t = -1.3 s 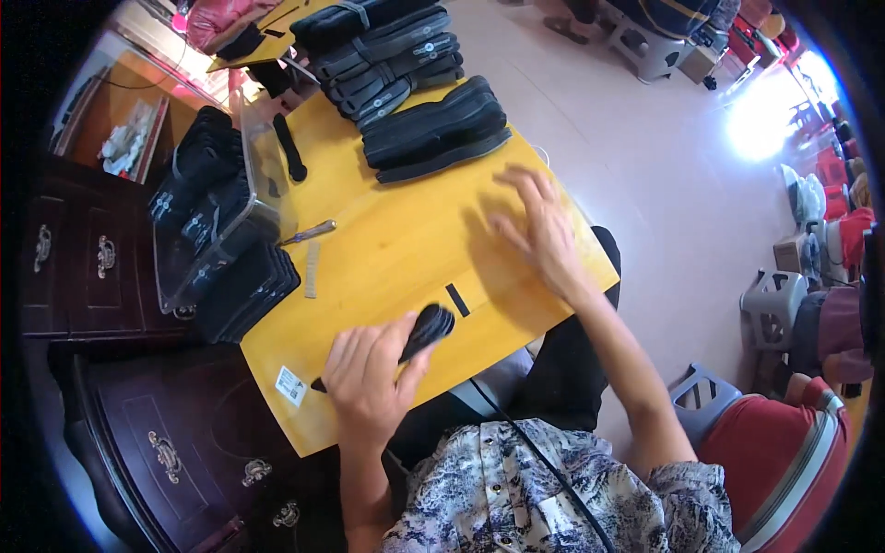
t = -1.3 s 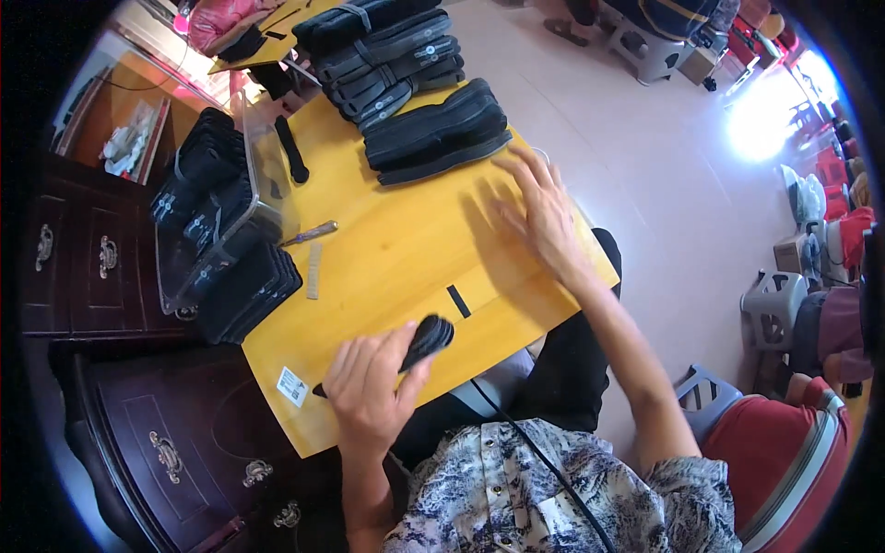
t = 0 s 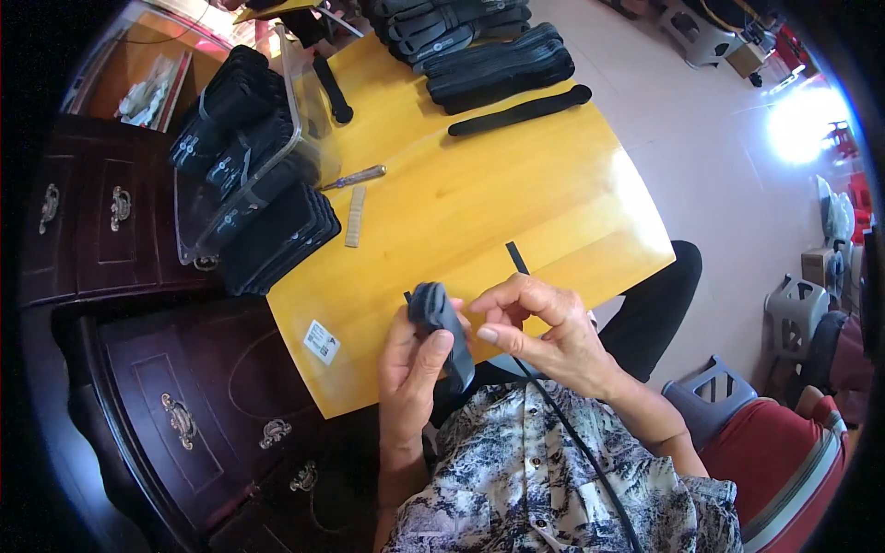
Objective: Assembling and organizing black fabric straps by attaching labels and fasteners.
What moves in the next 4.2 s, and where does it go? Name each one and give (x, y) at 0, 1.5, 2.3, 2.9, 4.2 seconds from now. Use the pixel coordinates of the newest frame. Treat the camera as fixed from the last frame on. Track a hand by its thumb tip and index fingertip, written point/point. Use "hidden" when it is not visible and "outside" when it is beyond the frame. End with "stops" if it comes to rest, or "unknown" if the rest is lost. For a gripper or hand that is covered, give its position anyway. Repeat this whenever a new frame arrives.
stack of black fabric straps: (445, 336) (468, 251) (478, 253) (471, 245) (457, 277)
glossy strap with white logo: hidden hidden hidden (473, 242) (612, 160)
left hand: (446, 330)/(454, 300) (476, 320)/(467, 284) (490, 329)/(470, 297) (472, 311)/(456, 290) (437, 348)/(431, 314)
right hand: (486, 336)/(482, 311) (515, 333)/(512, 308) (505, 305)/(508, 295) (481, 323)/(474, 296) (577, 185)/(577, 170)

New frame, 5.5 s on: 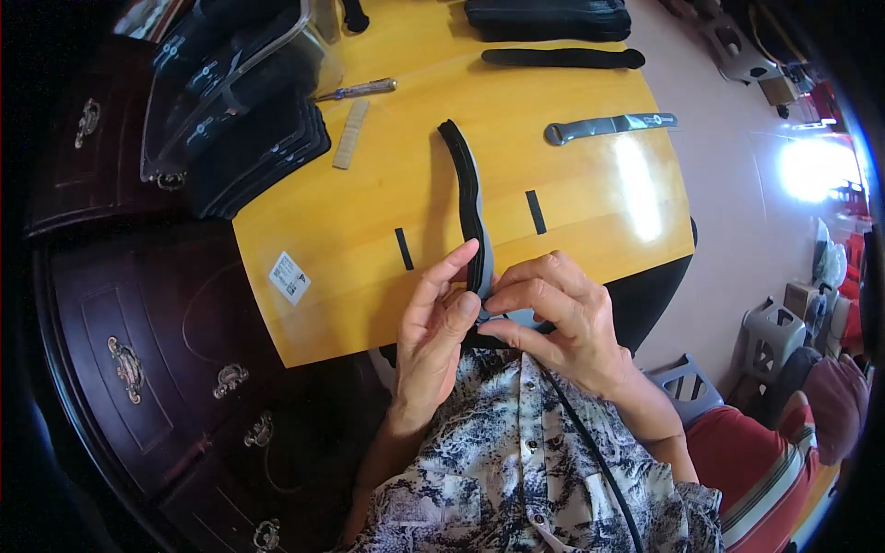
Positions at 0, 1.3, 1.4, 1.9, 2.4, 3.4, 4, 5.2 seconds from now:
stack of black fabric straps: (472, 214) (465, 208) (464, 210) (469, 191) (463, 204) (479, 203) (465, 200) (438, 208)
left hand: (468, 295)/(463, 243) (474, 308)/(463, 252) (477, 305)/(464, 251) (487, 306)/(489, 256) (487, 308)/(498, 266) (480, 308)/(472, 264) (442, 294)/(442, 252) (463, 292)/(451, 252)
right hand: (492, 333)/(501, 306) (498, 312)/(500, 278) (498, 309)/(504, 282) (514, 316)/(521, 296) (509, 313)/(524, 300) (494, 299)/(501, 292) (487, 291)/(483, 285) (495, 312)/(497, 295)

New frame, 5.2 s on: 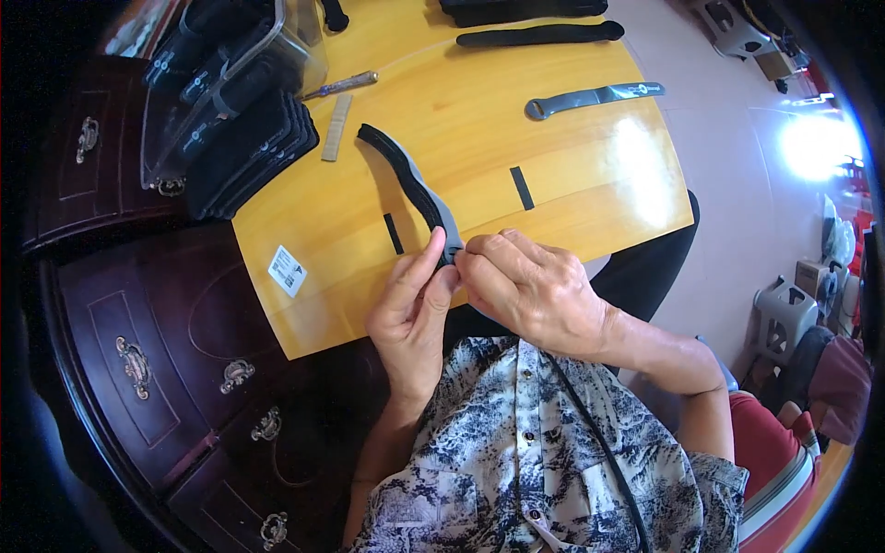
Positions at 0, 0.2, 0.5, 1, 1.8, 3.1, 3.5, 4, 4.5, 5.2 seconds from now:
stack of black fabric straps: (418, 189) (429, 182) (440, 180) (412, 182) (436, 232) (544, 199) (677, 264) (636, 260) (474, 209) (418, 200)
glossy strap with white logo: hidden hidden hidden hidden (442, 228) (546, 196) (709, 242) (724, 160) (786, 161) (624, 150)
left hand: (449, 273)/(435, 232) (452, 272)/(441, 233) (448, 276)/(435, 239) (432, 274)/(427, 233) (440, 321)/(420, 283) (511, 328)/(534, 293) (614, 347)/(636, 317) (551, 338)/(566, 312) (424, 313)/(437, 301) (381, 302)/(390, 279)
right hand: (482, 291)/(480, 273) (473, 281)/(483, 267) (467, 272)/(481, 264) (457, 275)/(469, 252) (471, 314)/(504, 302) (531, 335)/(502, 284) (776, 192)/(736, 187) (776, 127)/(755, 124) (813, 166)/(796, 152) (557, 169)/(577, 154)

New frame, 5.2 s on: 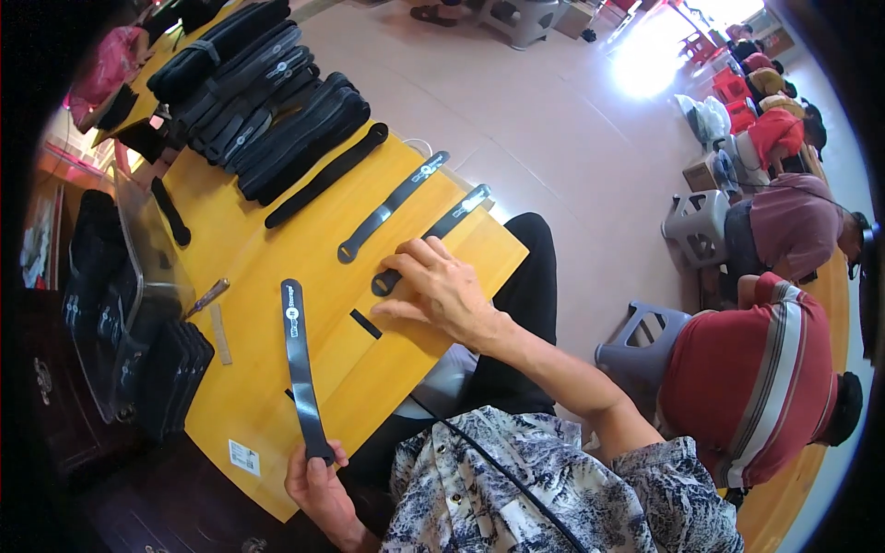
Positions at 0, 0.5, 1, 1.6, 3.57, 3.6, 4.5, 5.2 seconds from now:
stack of black fabric straps: (300, 371) (295, 381) (289, 395) (287, 384) (285, 374) (283, 374) (312, 390) (295, 390)
left hand: (314, 457)/(313, 437) (333, 451)/(317, 425) (351, 455)/(311, 418) (374, 432)/(337, 406) (338, 427)/(318, 406) (337, 426)/(317, 406) (332, 458)/(311, 435) (332, 457)/(312, 432)
right hand: (385, 291)/(397, 267) (394, 330)/(386, 310) (355, 448)/(337, 435) (374, 428)/(364, 415) (345, 429)/(346, 417) (344, 428)/(345, 416) (360, 467)/(361, 448) (349, 463)/(344, 446)

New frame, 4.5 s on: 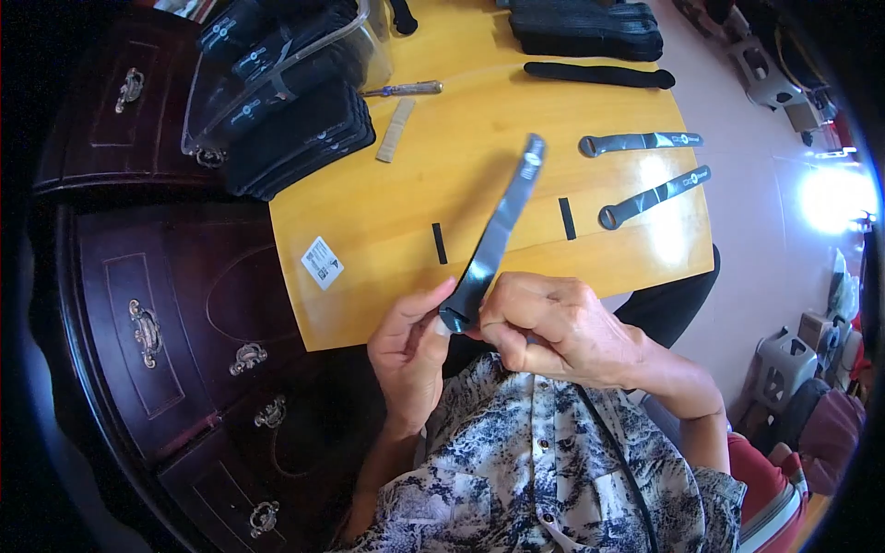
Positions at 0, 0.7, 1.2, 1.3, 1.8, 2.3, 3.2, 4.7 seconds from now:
stack of black fabric straps: (495, 238) (472, 226) (453, 264) (470, 253) (482, 298) (472, 257) (543, 297) (461, 223)
glossy strap with white logo: hidden hidden (455, 264) (471, 252) (481, 300) (471, 249) (837, 259) (670, 238)
left hand: (451, 321)/(448, 282) (457, 319)/(451, 281) (448, 336)/(454, 313) (449, 337)/(451, 317) (419, 371)/(469, 385) (444, 342)/(476, 326) (468, 400)/(484, 391) (471, 312)/(459, 297)
right hand: (492, 349)/(510, 329) (472, 337)/(485, 317) (501, 314)/(519, 323) (498, 330)/(516, 328) (527, 313)/(523, 324) (464, 354)/(449, 287) (862, 279)/(862, 255) (485, 327)/(474, 292)

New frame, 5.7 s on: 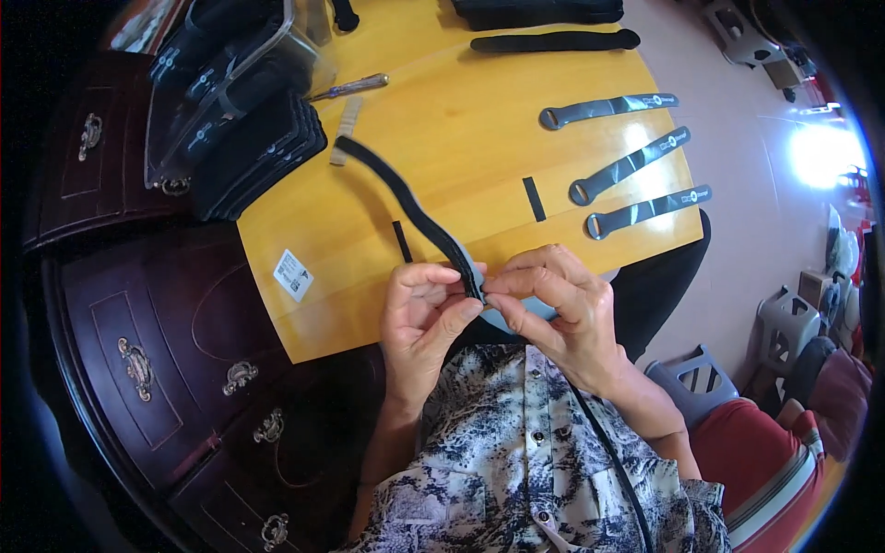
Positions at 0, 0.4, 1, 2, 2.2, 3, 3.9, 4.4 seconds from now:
stack of black fabric straps: (418, 214) (411, 209) (430, 201) (444, 198) (435, 200) (439, 203) (433, 201) (412, 198)
left hand: (474, 303)/(453, 279) (491, 314)/(469, 282) (493, 316)/(484, 287) (479, 298)/(477, 282) (470, 296)/(467, 284) (455, 287)/(457, 271) (462, 279)/(458, 264) (467, 309)/(456, 285)
right hand: (501, 303)/(501, 287) (514, 314)/(512, 297) (519, 313)/(522, 304) (496, 304)/(510, 300) (492, 305)/(503, 288) (490, 302)/(490, 284) (492, 284)/(499, 273) (492, 297)/(499, 289)

